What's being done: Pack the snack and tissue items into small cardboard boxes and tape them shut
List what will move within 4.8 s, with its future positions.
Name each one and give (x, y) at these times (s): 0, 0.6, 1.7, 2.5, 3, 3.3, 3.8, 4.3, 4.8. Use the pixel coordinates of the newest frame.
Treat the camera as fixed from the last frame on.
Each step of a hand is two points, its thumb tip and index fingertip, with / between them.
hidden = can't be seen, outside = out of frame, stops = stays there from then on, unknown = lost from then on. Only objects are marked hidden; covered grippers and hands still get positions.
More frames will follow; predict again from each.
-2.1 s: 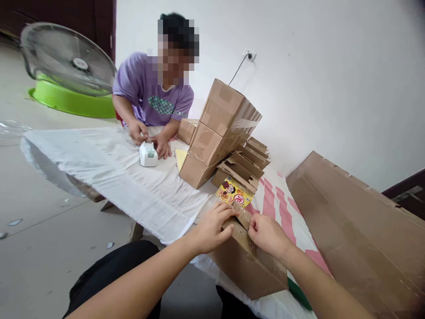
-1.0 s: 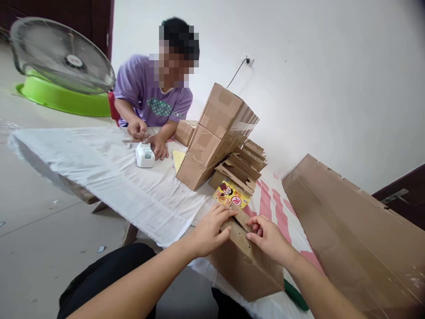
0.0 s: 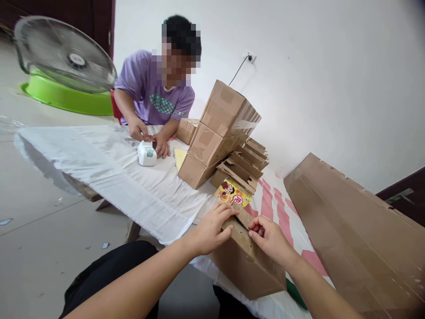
right hand: (252, 233)/(250, 230) (252, 225)/(249, 227) (256, 228)/(251, 230) (257, 231)/(250, 231) (259, 225)/(255, 221) (263, 212)/(259, 213) (261, 217)/(256, 219) (261, 215)/(257, 218) (256, 217)/(252, 221)

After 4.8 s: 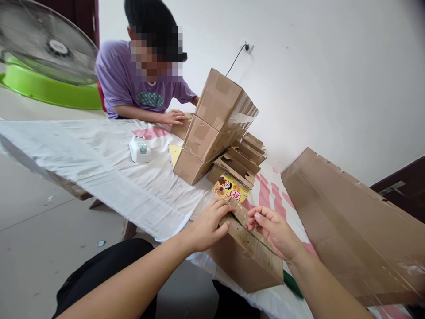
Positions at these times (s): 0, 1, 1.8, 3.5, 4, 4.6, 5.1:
small cardboard box with punctured flap: (245, 248) (246, 247) (248, 247) (260, 255) (257, 245) (258, 249) (264, 233)
red snack packet: hidden hidden hidden (270, 259) (270, 259) (256, 238) (264, 229)
left hand: (228, 222)/(238, 214) (227, 222)/(238, 214) (226, 221)/(237, 213) (230, 231)/(233, 230) (236, 246)/(249, 246) (231, 249)/(244, 244) (228, 232)/(241, 212)
right hand: (253, 213)/(249, 217) (259, 235)/(252, 230) (261, 218)/(259, 223) unknown

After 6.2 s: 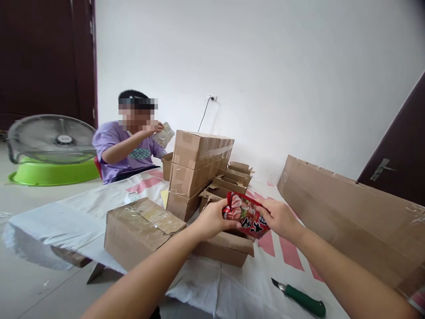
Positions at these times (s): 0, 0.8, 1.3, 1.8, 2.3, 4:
small cardboard box with punctured flap: (224, 239) (224, 239) (221, 221) (222, 218) (227, 214) (210, 185)
red snack packet: (246, 215) (257, 281) (222, 252) (222, 251) (225, 245) (226, 227)
left hand: (240, 223)/(234, 202) (238, 291)/(236, 260) (197, 257)/(195, 239) (203, 264)/(213, 245) (206, 258)/(218, 240) (212, 240)/(221, 225)
right hand: (259, 204)/(253, 204) (255, 295)/(251, 271) (224, 266)/(230, 249) unknown

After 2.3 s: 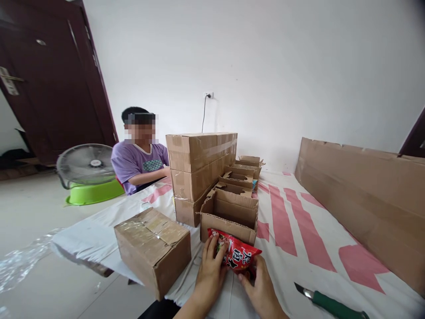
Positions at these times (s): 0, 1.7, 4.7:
small cardboard box with punctured flap: (229, 217) (207, 189) (207, 189)
small cardboard box with glossy tape: (153, 248) (153, 248) (246, 260)
red snack packet: (233, 251) (237, 231) (230, 206)
left hand: (217, 263)/(227, 244) (224, 243)/(231, 226) (179, 272)/(204, 280)
right hand: (243, 274)/(249, 253) (245, 178)/(249, 172) (270, 280)/(256, 255)

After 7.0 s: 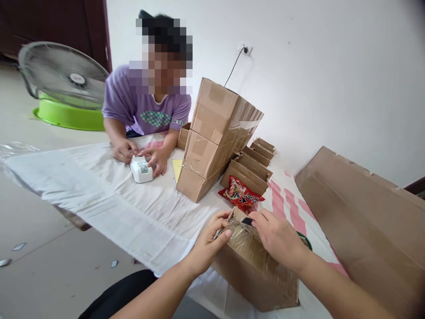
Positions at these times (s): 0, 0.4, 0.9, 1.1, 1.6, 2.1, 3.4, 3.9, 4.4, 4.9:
small cardboard box with glossy tape: (256, 262) (256, 263) (259, 261) (259, 261) (261, 260) (262, 262) (260, 261) (260, 264) (258, 271) (258, 272)
green utility knife: (279, 232) (282, 233) (316, 263) (334, 276) (321, 274) (305, 284) outside stops
left hand: (232, 229)/(231, 236) (233, 231)/(231, 239) (234, 231)/(232, 238) (235, 231)/(232, 238) (235, 231)/(234, 240) (234, 236)/(229, 246) (236, 235)/(234, 244) (227, 231)/(227, 253) (235, 246)/(241, 227) (235, 246)/(241, 228)
right hand: (255, 222)/(249, 220) (261, 231)/(251, 232) (288, 254)/(273, 250) (305, 265)/(287, 261) (314, 266)/(300, 257) (299, 278)/(291, 276) (296, 252)/(283, 243) (286, 251)/(284, 256) (277, 247)/(277, 255) (266, 244)/(257, 242)

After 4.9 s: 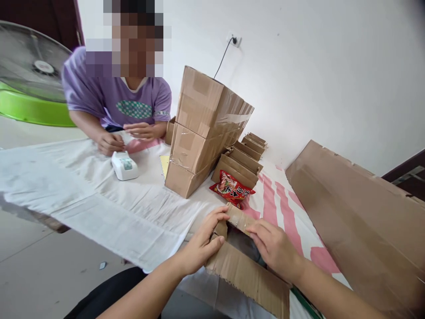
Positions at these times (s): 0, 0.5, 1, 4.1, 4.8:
left hand: (224, 237)/(230, 219) (223, 240)/(229, 220) (222, 242)/(232, 221) (227, 237)/(229, 225) (231, 258)/(226, 208)
right hand: (254, 233)/(246, 232) (234, 228)/(229, 227) (241, 221)/(240, 224) (323, 305)/(320, 296) (242, 251)/(236, 241)

